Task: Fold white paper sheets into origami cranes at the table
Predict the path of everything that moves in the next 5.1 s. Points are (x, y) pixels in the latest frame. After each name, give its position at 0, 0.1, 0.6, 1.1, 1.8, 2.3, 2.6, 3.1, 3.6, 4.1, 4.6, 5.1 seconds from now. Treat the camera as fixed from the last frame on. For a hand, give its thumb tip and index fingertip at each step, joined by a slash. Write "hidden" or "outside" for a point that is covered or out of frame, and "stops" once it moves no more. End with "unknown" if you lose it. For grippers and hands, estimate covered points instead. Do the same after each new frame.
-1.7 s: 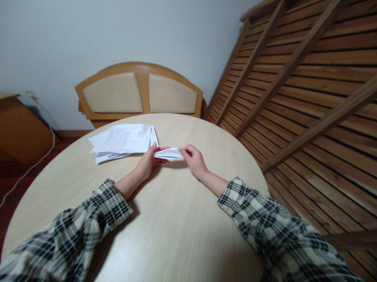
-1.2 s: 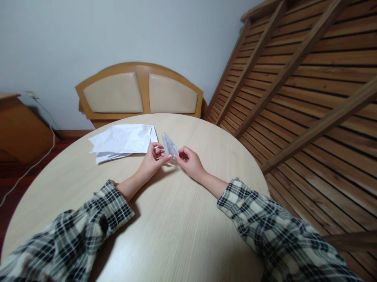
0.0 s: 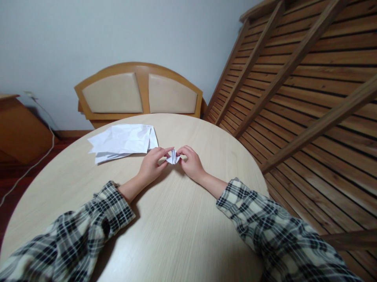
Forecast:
white folded paper crane: (173, 157) (173, 157) (172, 155) (174, 155) (172, 148) (173, 151) (175, 155) (176, 160) (177, 162) (179, 163) (170, 152) (172, 152)
left hand: (167, 160)/(175, 149) (166, 159)/(175, 150) (166, 158)/(172, 150) (167, 157)/(167, 156) (168, 156)/(167, 154) (171, 157)/(169, 155) (173, 160)/(173, 158) (173, 161)/(175, 163) (173, 163)/(176, 163) (177, 168)/(171, 170) (171, 157)/(169, 158) (173, 159)/(171, 158)
right hand: (180, 158)/(176, 158) (179, 158)/(175, 155) (178, 157)/(169, 149) (177, 156)/(175, 151) (174, 155)/(176, 155) (173, 157)/(177, 157) (174, 153)/(175, 158) (178, 148)/(179, 158) (182, 146)/(183, 157) (183, 144)/(184, 155) (177, 152)/(180, 155) (173, 158)/(175, 155)

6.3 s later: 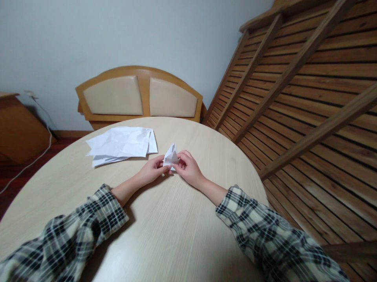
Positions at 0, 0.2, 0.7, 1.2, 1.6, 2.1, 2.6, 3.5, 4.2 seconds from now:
left hand: (173, 167)/(172, 165) (172, 166)/(171, 164) (170, 164)/(171, 161) (167, 159)/(168, 159) (169, 161)/(168, 162) (171, 163)/(171, 163) stops

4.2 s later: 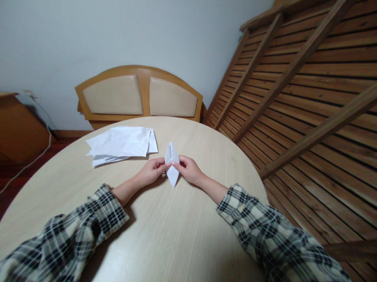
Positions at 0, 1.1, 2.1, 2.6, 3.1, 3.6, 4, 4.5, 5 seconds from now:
white folded paper crane: (172, 164) (170, 158) (168, 156) (171, 160) stops
left hand: (173, 165)/(171, 170) (169, 158)/(169, 162) (170, 161)/(168, 160) (172, 164)/(171, 162) (171, 163)/(172, 164) (170, 163)/(172, 163) (169, 162)/(171, 165) (168, 163)/(170, 162) (170, 160)/(169, 162)
right hand: (171, 164)/(171, 165) (170, 162)/(170, 158) (174, 160)/(175, 156) (174, 159)/(176, 154) (176, 160)/(177, 159) (177, 163)/(174, 161) (178, 163)/(168, 163) stops

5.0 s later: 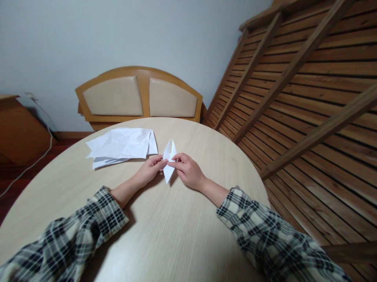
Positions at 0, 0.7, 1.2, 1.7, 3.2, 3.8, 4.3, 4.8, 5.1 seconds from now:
left hand: (169, 162)/(169, 164) (171, 163)/(170, 163) (170, 162)/(169, 166) (171, 161)/(171, 167) (168, 162)/(165, 169) (173, 169)/(169, 167) (174, 171)/(172, 164) (175, 170)/(173, 166) (172, 167)/(171, 169)
right hand: (178, 168)/(167, 167) (171, 161)/(176, 166) (172, 161)/(176, 166) (171, 164)/(175, 166) (174, 160)/(176, 170) (171, 162)/(175, 170) (173, 161)/(179, 170) (171, 163)/(175, 169) (171, 164)/(174, 168)

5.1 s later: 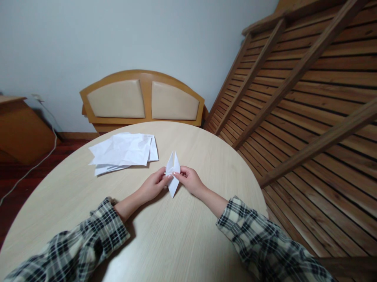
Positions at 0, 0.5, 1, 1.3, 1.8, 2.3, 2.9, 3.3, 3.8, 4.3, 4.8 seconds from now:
white folded paper crane: (173, 174) (172, 175) (176, 182) (178, 186) (180, 191) stops
left hand: (172, 176)/(171, 178) (170, 175)/(170, 178) (175, 181)/(173, 185) (169, 172)/(166, 184) (168, 173)/(169, 171) (168, 174)/(168, 172) (166, 173)/(166, 173) (165, 173)/(166, 173) (165, 174)/(167, 173) (166, 176)/(167, 176) (168, 176)/(167, 180)
right hand: (172, 173)/(174, 177) (170, 175)/(172, 178) (172, 165)/(173, 170) (170, 167)/(169, 174) (168, 173)/(169, 181) (167, 173)/(167, 180) (166, 174)/(166, 179) (168, 173)/(169, 180) (170, 172)/(171, 179) (170, 171)/(172, 177) (170, 171)/(170, 175)

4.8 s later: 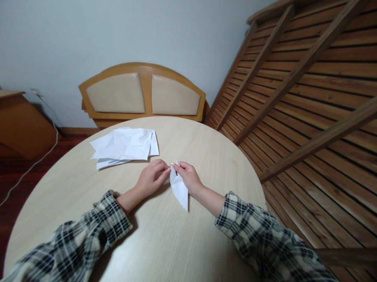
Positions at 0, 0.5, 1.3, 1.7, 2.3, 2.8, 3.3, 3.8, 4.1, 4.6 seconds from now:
white folded paper crane: (178, 185) (178, 186) (175, 185) (174, 186) (171, 180) (177, 168) (169, 164) (168, 167) (168, 170) (169, 174)
left hand: (169, 170)/(168, 174) (169, 169)/(169, 175) (165, 167)/(164, 172) (168, 167)/(167, 169) (163, 162)/(161, 165) (171, 171)/(165, 182) (167, 165)/(168, 168) (165, 165)/(163, 174) (165, 165)/(163, 174) (166, 169)/(162, 178)
right hand: (171, 165)/(171, 169) (170, 166)/(173, 172) (168, 170)/(169, 172) (167, 171)/(168, 172) (166, 173)/(167, 174) (181, 158)/(178, 165) (183, 158)/(173, 164) (171, 164)/(173, 171) (176, 167)/(179, 172) (178, 172)/(182, 175)

